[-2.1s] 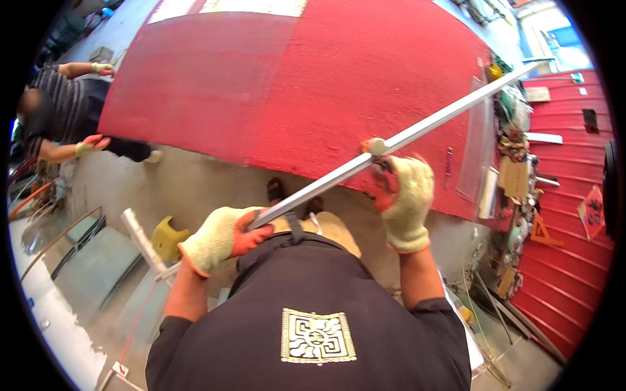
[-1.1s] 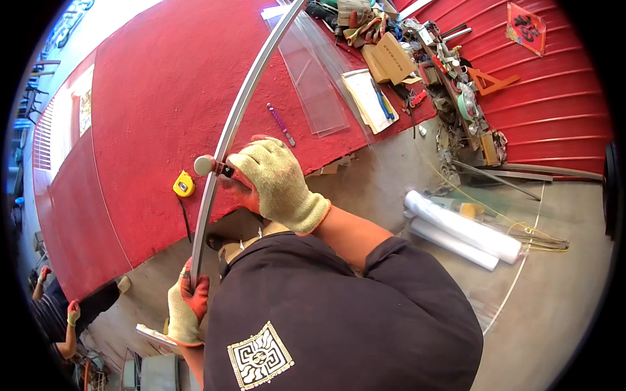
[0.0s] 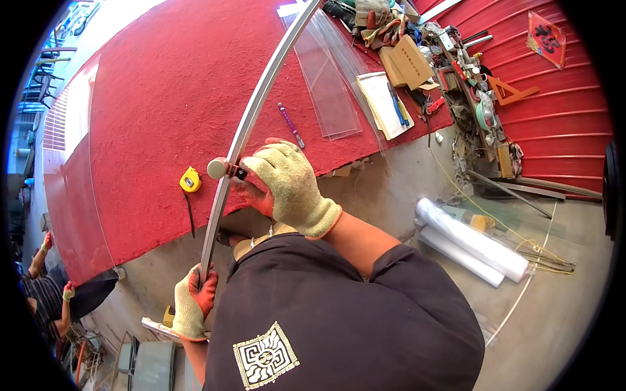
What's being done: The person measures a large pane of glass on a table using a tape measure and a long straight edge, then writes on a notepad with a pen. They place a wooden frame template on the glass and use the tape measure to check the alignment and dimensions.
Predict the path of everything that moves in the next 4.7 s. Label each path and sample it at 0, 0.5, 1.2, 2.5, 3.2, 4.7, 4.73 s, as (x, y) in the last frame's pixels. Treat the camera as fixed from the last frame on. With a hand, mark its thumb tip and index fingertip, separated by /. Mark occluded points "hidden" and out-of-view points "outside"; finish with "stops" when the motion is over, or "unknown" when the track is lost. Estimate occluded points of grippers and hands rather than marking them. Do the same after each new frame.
long aluminium T-square glass cutter: (217, 210) (217, 214) (219, 213) (218, 239) stops
left hand: (213, 274)/(210, 268) (217, 278)/(214, 272) (217, 276)/(212, 269) (204, 293)/(198, 291) (205, 293)/(200, 290) (199, 298)/(194, 294) (199, 298)/(193, 294)
right hand: (239, 183)/(246, 164) (236, 188)/(243, 167) (239, 183)/(246, 163) (258, 190)/(265, 178) (262, 191)/(267, 179) (263, 193)/(264, 171) (263, 193)/(264, 171)

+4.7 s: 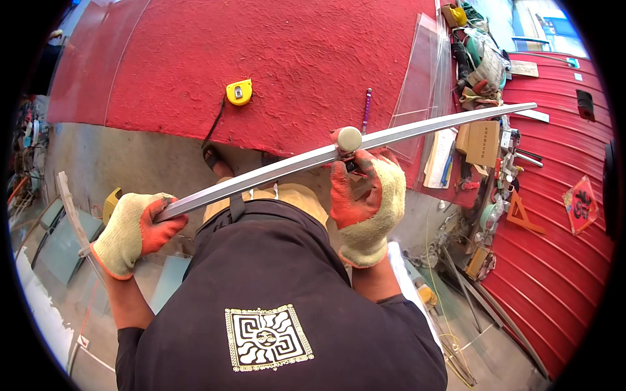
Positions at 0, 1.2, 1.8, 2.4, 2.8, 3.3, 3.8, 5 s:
long aluminium T-square glass cutter: (256, 177) (266, 173) (265, 171) (266, 169) (266, 168) (268, 169) (267, 170) (272, 167)
left hand: (180, 222)/(175, 213) (183, 215)/(175, 203) (185, 213)/(176, 200) (184, 210)/(178, 199) (182, 211)/(176, 199) (187, 213)/(180, 200) (187, 214)/(179, 203) (209, 207)/(210, 191)
right hand: (333, 166)/(360, 152) (339, 168)/(363, 151) (339, 165)/(364, 149) (339, 163)/(367, 146) (340, 162)/(370, 145) (339, 164)/(369, 153) (340, 165)/(367, 157) (375, 146)/(358, 126)

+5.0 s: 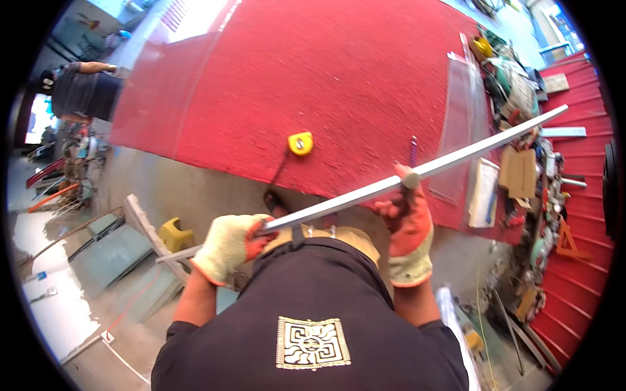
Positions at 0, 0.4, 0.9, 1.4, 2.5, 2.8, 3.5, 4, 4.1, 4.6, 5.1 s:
long aluminium T-square glass cutter: (328, 206) (329, 206) (310, 204) (253, 215) (134, 208) (116, 199) (87, 188) (82, 167) (80, 162) (76, 144) (73, 126)
left hand: (271, 238)/(274, 224) (280, 235)/(279, 219) (270, 238)/(266, 221) (235, 252)/(228, 242) (144, 245)/(140, 240) (123, 235)/(120, 230) (92, 214)/(91, 211) (84, 192)/(83, 189) (81, 189)/(80, 185) (75, 165)/(75, 161) (73, 141)/(72, 135)
right hand: (413, 187)/(399, 171) (425, 188)/(409, 163) (401, 166)/(383, 149) (332, 145)/(302, 135) (128, 161)/(133, 169) (113, 150)/(118, 155) (82, 148)/(88, 150) (82, 136)/(85, 139) (81, 134)/(83, 137) (79, 116)/(81, 117) (74, 108)/(78, 106)

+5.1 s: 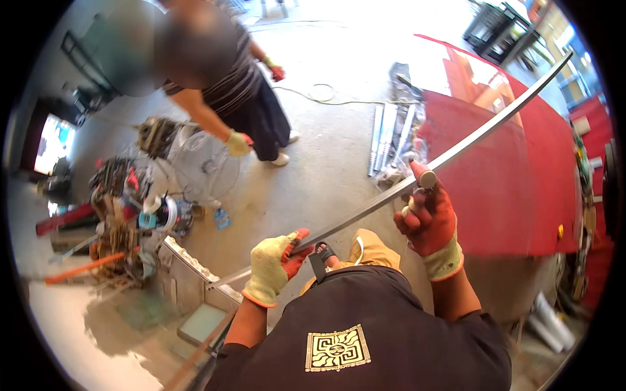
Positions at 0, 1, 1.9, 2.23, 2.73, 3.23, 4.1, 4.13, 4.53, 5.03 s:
long aluminium T-square glass cutter: (354, 215) (303, 16) outside outside outside outside outside outside outside outside
left hand: (307, 249)/(304, 231) (324, 43)/(324, 42) outside outside outside outside outside/(390, 0) stops
right hand: (438, 179)/(413, 169) (407, 174)/(394, 175) (419, 218)/(412, 210) (419, 222)/(406, 215) (422, 175)/(407, 165) (423, 176)/(408, 174) (425, 174)/(407, 179) (425, 174)/(407, 177) (424, 174)/(407, 169) (421, 172)/(408, 159)

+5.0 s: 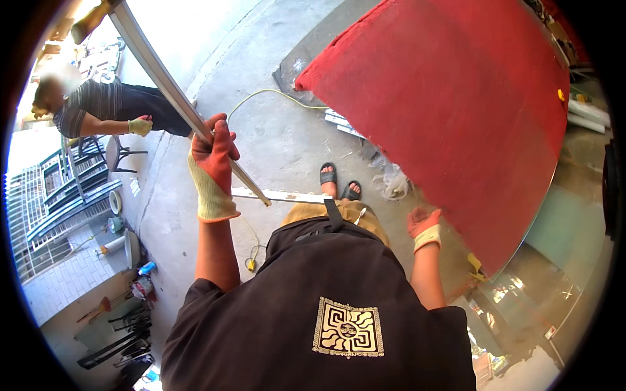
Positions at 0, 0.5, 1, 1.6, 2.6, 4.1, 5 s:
long aluminium T-square glass cutter: (184, 106) (184, 92) (210, 58) (260, 25) (333, 3) (441, 144) (444, 145)
left hand: (222, 124)/(226, 118) (224, 116)/(228, 110) (243, 92)/(244, 72) (274, 62)/(277, 71) (369, 68)/(369, 51) (502, 112)/(494, 115) (494, 112)/(489, 115)
right hand: (442, 210)/(422, 208) (437, 206)/(420, 202) (443, 223)/(430, 215) (451, 236)/(435, 223) (350, 231)/(342, 220) (373, 218)/(358, 204) (382, 218)/(363, 208)

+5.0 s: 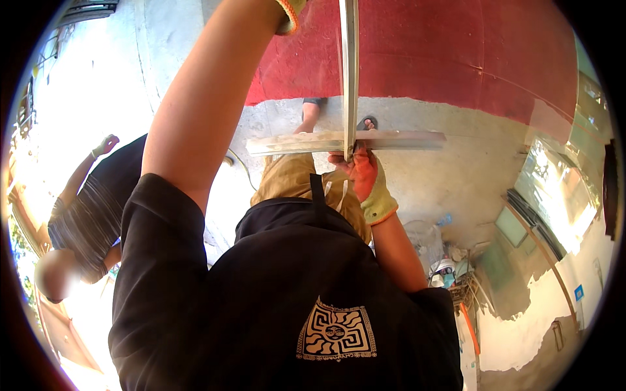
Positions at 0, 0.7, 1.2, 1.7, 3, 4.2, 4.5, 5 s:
long aluminium T-square glass cutter: (349, 15) (454, 15) outside outside outside outside outside outside
right hand: (363, 142)/(342, 141) (436, 140)/(420, 133) (367, 132)/(345, 139) (358, 133)/(340, 139) (361, 129)/(341, 136) (453, 103)/(433, 103) (466, 98)/(445, 101) (479, 110)/(469, 110)

